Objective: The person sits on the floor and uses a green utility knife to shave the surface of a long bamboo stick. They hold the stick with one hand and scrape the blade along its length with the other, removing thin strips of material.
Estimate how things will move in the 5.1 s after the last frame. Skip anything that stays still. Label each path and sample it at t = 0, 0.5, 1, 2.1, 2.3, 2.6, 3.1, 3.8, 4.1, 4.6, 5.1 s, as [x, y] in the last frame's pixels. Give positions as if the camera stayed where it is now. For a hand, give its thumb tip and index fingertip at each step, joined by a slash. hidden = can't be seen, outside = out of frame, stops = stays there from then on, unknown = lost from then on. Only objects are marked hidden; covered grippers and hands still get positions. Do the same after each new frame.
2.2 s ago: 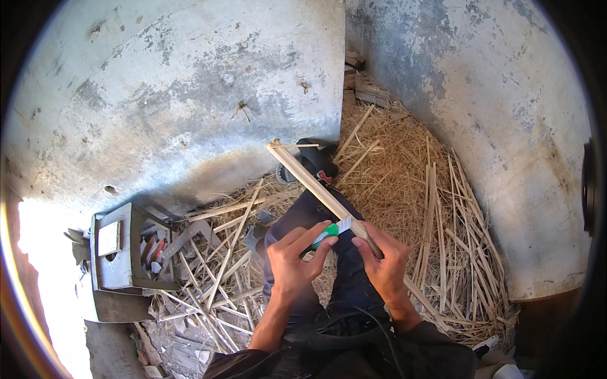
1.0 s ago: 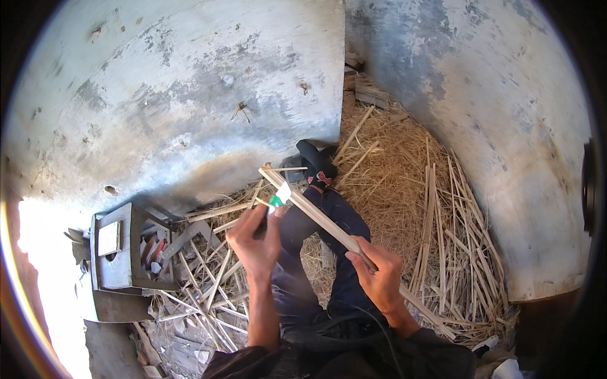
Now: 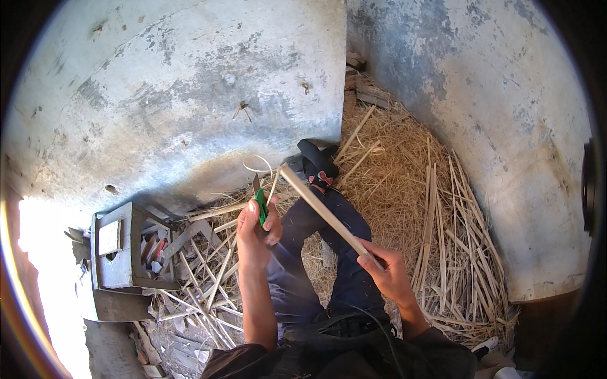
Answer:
green utility knife: [261, 202] [269, 204] [254, 196] [264, 204] [253, 214] [259, 232] [285, 252] [316, 234] [303, 236] [319, 252] [322, 251]
long bamboo stick: [358, 247] [355, 242] [358, 241] [371, 225] [348, 223] [354, 226] [360, 194] [397, 153] [358, 141] [296, 125] [251, 190]
left hand: [252, 201]/[275, 197] [286, 199]/[284, 188] [278, 188]/[268, 182] [288, 210]/[264, 187] [276, 213]/[266, 198] [260, 232]/[285, 228] [309, 271]/[312, 247] [313, 235]/[329, 230] [323, 241]/[309, 224] [327, 267]/[320, 246] [337, 265]/[334, 250]
right hand: [358, 257]/[357, 238] [355, 253]/[356, 234] [358, 253]/[360, 233] [372, 237]/[373, 219] [357, 234]/[352, 216] [341, 243]/[327, 232] [350, 220]/[349, 198] [384, 192]/[387, 161] [369, 205]/[369, 171] [344, 227]/[347, 213] [318, 255]/[322, 241]

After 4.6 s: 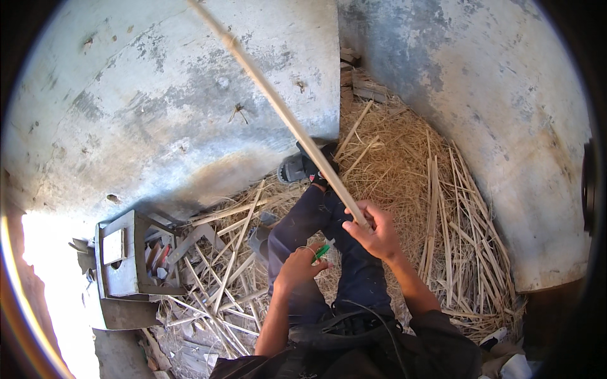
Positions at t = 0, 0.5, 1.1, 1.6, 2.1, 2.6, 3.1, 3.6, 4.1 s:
green utility knife: [322, 251] [325, 250] [328, 249] [274, 229] [292, 214] [302, 201] [317, 241] [337, 269] [340, 266]
long bamboo stick: [292, 125] [250, 192] [268, 154] [333, 121] [290, 148] [289, 157] [287, 160] [288, 164] [290, 163]
left hand: [330, 266]/[322, 245] [341, 263]/[337, 249] [343, 263]/[332, 239] [279, 235]/[274, 227] [312, 215]/[305, 193] [327, 202]/[316, 181] [318, 246]/[313, 234] [339, 278]/[335, 260] [342, 274]/[337, 255]
right hand: [346, 225]/[348, 211] [321, 254]/[324, 240] [336, 236]/[338, 223] [368, 220]/[370, 199] [349, 250]/[346, 212] [359, 265]/[349, 264] [362, 268]/[352, 275] [362, 273]/[353, 282] [364, 271]/[358, 282]

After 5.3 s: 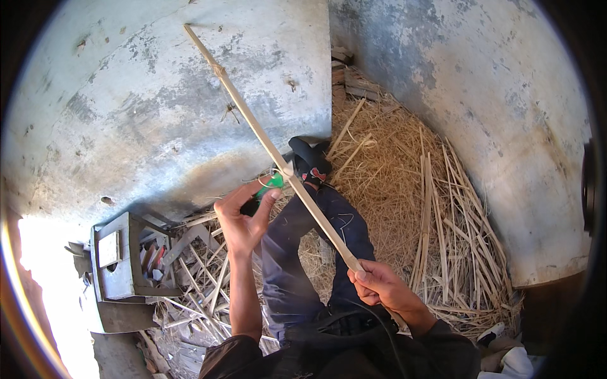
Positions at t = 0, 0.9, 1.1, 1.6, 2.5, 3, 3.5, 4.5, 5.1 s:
green utility knife: [273, 184] [287, 221] [326, 252] [323, 259] [325, 253] [235, 187] [317, 261] [321, 248] [290, 209]
long bamboo stick: [279, 161] [273, 158] [272, 158] [274, 159] [278, 157] [262, 162] [269, 160] stops
left hand: [274, 188]/[265, 176] [287, 230]/[278, 219] [325, 262]/[313, 247] [322, 268]/[313, 256] [325, 262]/[315, 252] [242, 193]/[236, 194] [316, 268]/[305, 256] [322, 255]/[310, 246] [291, 219]/[279, 213]

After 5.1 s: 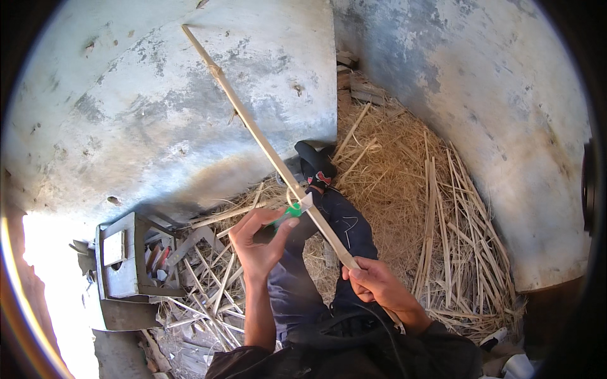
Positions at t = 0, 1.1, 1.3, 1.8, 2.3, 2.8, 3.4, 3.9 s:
green utility knife: [293, 211] [263, 180] [266, 182] [290, 215] [294, 229] [302, 228] [310, 233] [309, 232]
left hand: [295, 221]/[283, 215] [279, 177]/[281, 166] [295, 180]/[290, 169] [330, 221]/[315, 211] [298, 234]/[305, 219] [305, 235]/[296, 219] [314, 242]/[304, 224] [311, 239]/[302, 222]
right hand: [351, 268]/[345, 278] [347, 263]/[344, 259] [353, 266]/[347, 260] [357, 252]/[342, 242] [350, 243]/[344, 220] [349, 245]/[343, 219] stops

